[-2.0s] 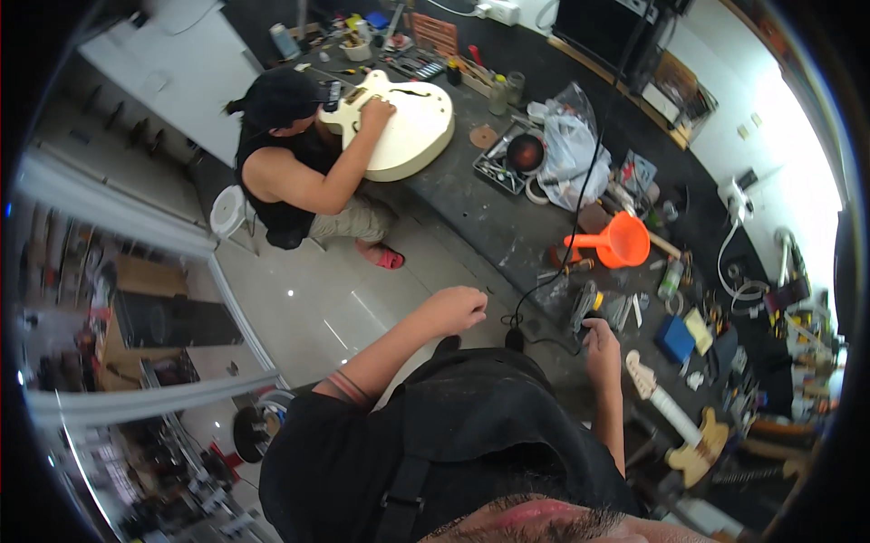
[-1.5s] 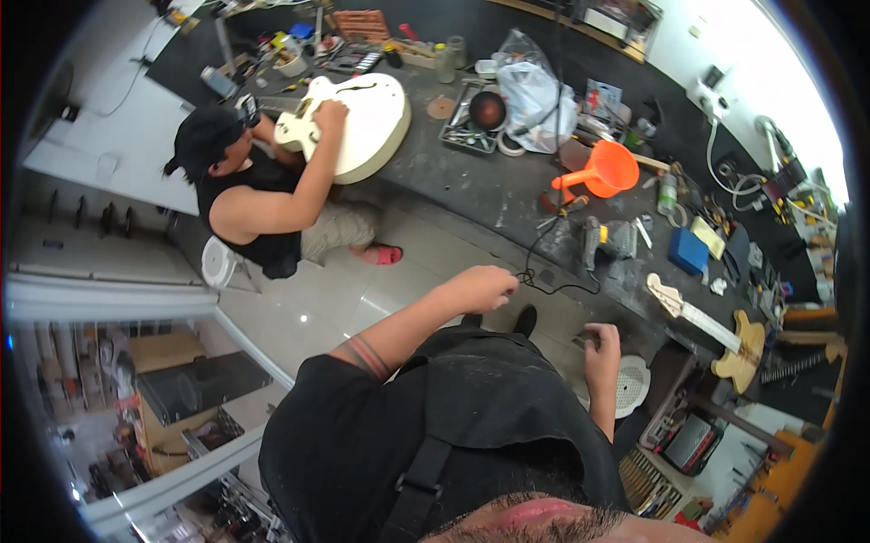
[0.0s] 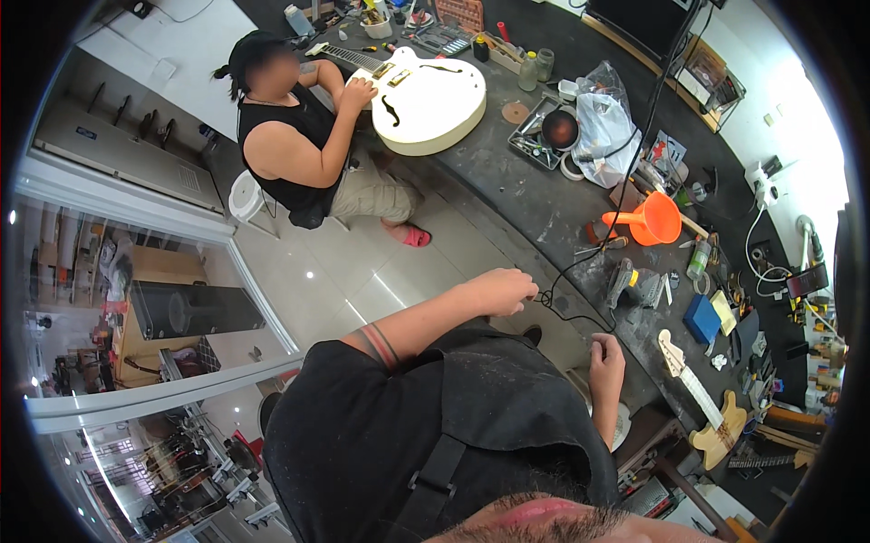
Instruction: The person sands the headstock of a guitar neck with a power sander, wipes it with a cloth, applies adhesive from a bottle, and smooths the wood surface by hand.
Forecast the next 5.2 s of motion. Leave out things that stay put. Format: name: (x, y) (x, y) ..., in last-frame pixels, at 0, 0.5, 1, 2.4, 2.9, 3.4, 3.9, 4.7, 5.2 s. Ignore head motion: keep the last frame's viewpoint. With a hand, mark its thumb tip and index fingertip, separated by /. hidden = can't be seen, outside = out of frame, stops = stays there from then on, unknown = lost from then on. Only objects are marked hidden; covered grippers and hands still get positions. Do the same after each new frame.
small white glue bottle with needle tip: hidden hidden hidden (349, 34) (349, 34) (349, 34) (304, 60) (233, 114) (301, 215)
left hand: (519, 309)/(525, 300) (465, 307)/(467, 305) (362, 345)/(360, 336) (171, 195)/(173, 186) (191, 210)/(193, 208) (184, 213)/(185, 216) (187, 209)/(190, 214) (185, 109)/(198, 103) (224, 216)/(232, 222)
right hand: (597, 342)/(596, 338) (566, 302)/(557, 297) (432, 279)/(428, 276) (217, 117)/(220, 113) (315, 49)/(326, 45) (350, 42)/(363, 40) (366, 36)/(374, 33) (179, 108)/(185, 108) (228, 285)/(240, 279)

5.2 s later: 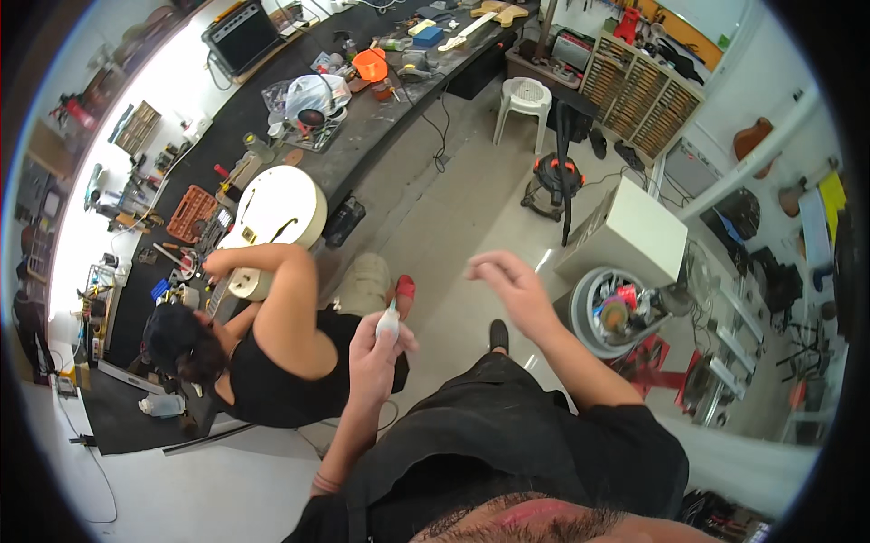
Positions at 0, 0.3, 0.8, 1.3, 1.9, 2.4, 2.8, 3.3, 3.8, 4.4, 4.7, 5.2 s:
small white glue bottle with needle tip: (389, 324) (417, 221) (443, 117) (458, 73) (430, 119) (455, 114) (416, 143) (439, 144) (444, 146) (477, 130) (470, 129) (469, 129)
black and lime-green torch lighter: hidden hidden hidden (313, 129) (313, 129) (369, 93) (414, 70) (453, 82) (463, 72) (478, 64) stops
left hand: (387, 326)/(396, 316) (430, 180)/(435, 179) (438, 78)/(439, 81) (446, 46)/(444, 48) (430, 75)/(421, 78) (454, 111)/(446, 119) (418, 103)/(409, 111) (431, 117)/(427, 124) (458, 112)/(455, 115) (495, 79)/(492, 84) (491, 77)/(487, 82) unknown
right hand: (483, 269)/(472, 264) (553, 181)/(542, 179) (549, 119)/(542, 111) (542, 93)/(539, 98) (424, 82)/(416, 89) (329, 161)/(314, 161) (412, 75)/(404, 86) (459, 89)/(444, 88) (457, 75)/(468, 82) (468, 60)/(479, 68) stops

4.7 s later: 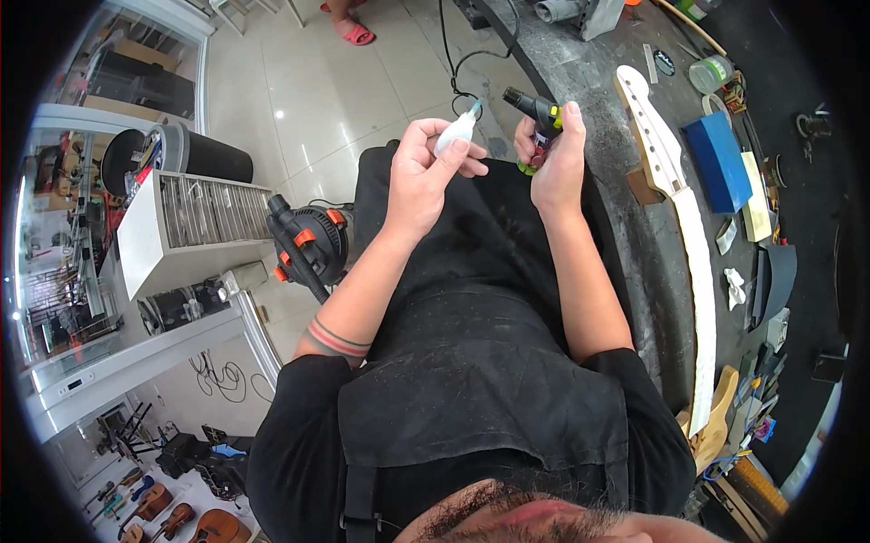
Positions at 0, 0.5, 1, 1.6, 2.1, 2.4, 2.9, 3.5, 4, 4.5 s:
small white glue bottle with needle tip: (457, 133) (463, 134) (469, 135) (472, 136) (465, 132) (373, 102) (384, 106) (407, 70) (424, 88) (472, 87)
black and lime-green torch lighter: (540, 126) (547, 127) (544, 125) (540, 123) (537, 111) (452, 23) outside hidden hidden hidden
right hand: (568, 103)/(534, 138) (574, 108)/(541, 136) (576, 109)/(538, 137) (574, 106)/(542, 138) (582, 92)/(533, 115) (477, 14)/(450, 18) outside unknown

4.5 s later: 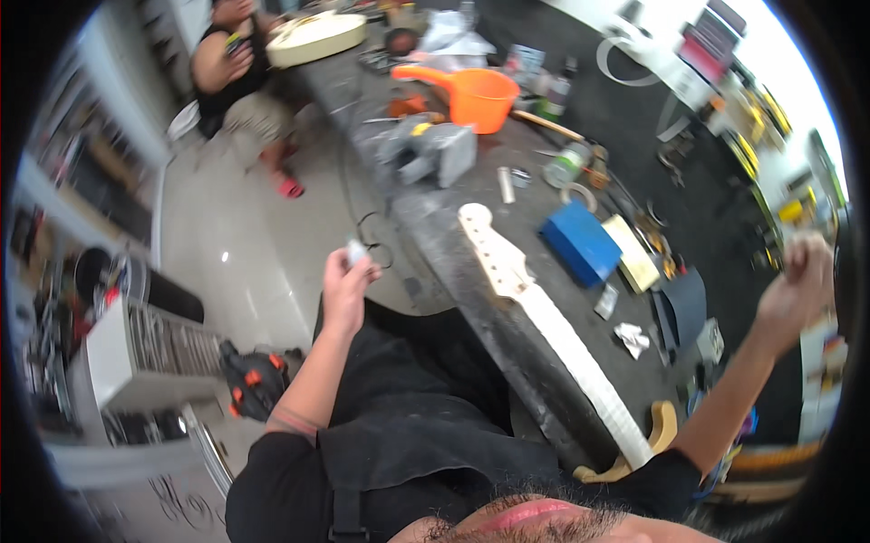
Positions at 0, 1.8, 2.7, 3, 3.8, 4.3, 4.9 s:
small white glue bottle with needle tip: (356, 254) (329, 251) (354, 257) (350, 259) (357, 323) (364, 317) (364, 317)
small yellow lighter: hidden hidden hidden (806, 253) (389, 305) stops
left hand: (359, 258)/(352, 252) (337, 253)/(335, 247) (361, 259)/(356, 252) (353, 263)/(351, 255) (359, 333)/(356, 317) (368, 327)/(365, 311) (366, 327)/(363, 315)
right hand: (810, 250)/(801, 239) (821, 240)/(832, 235) unknown

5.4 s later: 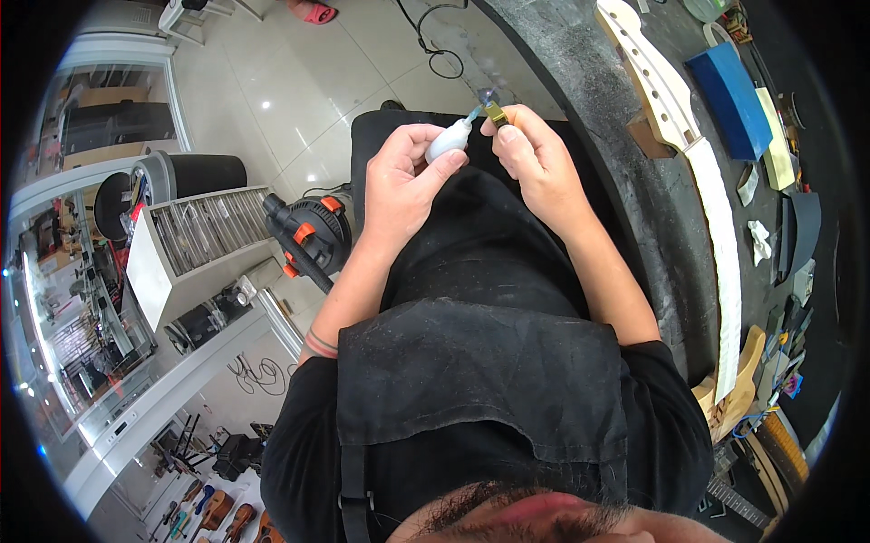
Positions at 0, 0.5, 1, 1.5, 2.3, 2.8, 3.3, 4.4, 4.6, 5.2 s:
small white glue bottle with needle tip: (450, 138) (449, 139) (447, 141) (419, 131) (377, 117) (386, 66) (349, 46) outside outside (578, 4)
small yellow lighter: (496, 114) (497, 109) (496, 110) (496, 109) (488, 128) (776, 241) (779, 252) stops
right hand: (499, 129)/(484, 131) (502, 125)/(486, 129) (500, 123)/(487, 128) (502, 124)/(486, 129) (476, 146)/(478, 136) (770, 240)/(777, 244) (488, 145)/(476, 139) (446, 106)/(442, 98) (462, 119)/(454, 104) (544, 154)/(533, 129)

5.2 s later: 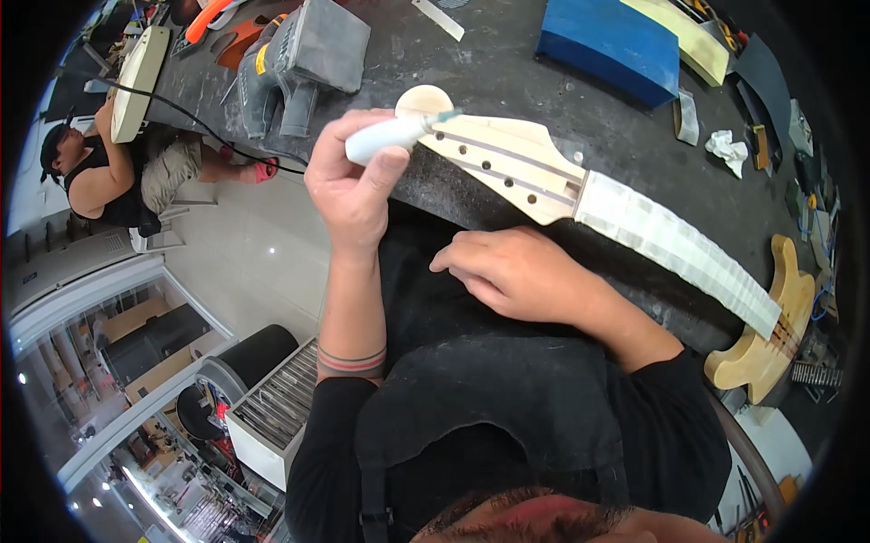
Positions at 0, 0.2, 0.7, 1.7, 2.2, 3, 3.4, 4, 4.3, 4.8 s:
small white glue bottle with needle tip: (387, 137) (404, 151) (404, 164) (405, 165) (405, 163) (406, 165) (407, 165) (399, 160) (395, 169) (456, 219)
left hand: (396, 146)/(387, 118) (426, 165)/(400, 129) (433, 181)/(404, 142) (432, 184)/(403, 143) (431, 181)/(401, 144) (431, 180)/(405, 142) (433, 181)/(407, 143) (425, 176)/(396, 137) (423, 186)/(380, 145) (479, 243)/(454, 189)
right hand: (466, 280)/(443, 269) (465, 287)/(447, 273) (468, 296)/(442, 276) (467, 296)/(452, 279) (467, 295)/(452, 280) (467, 294)/(450, 279) (466, 295)/(450, 280) (467, 294)/(450, 279) (465, 293)/(444, 275) (468, 296)/(467, 286)

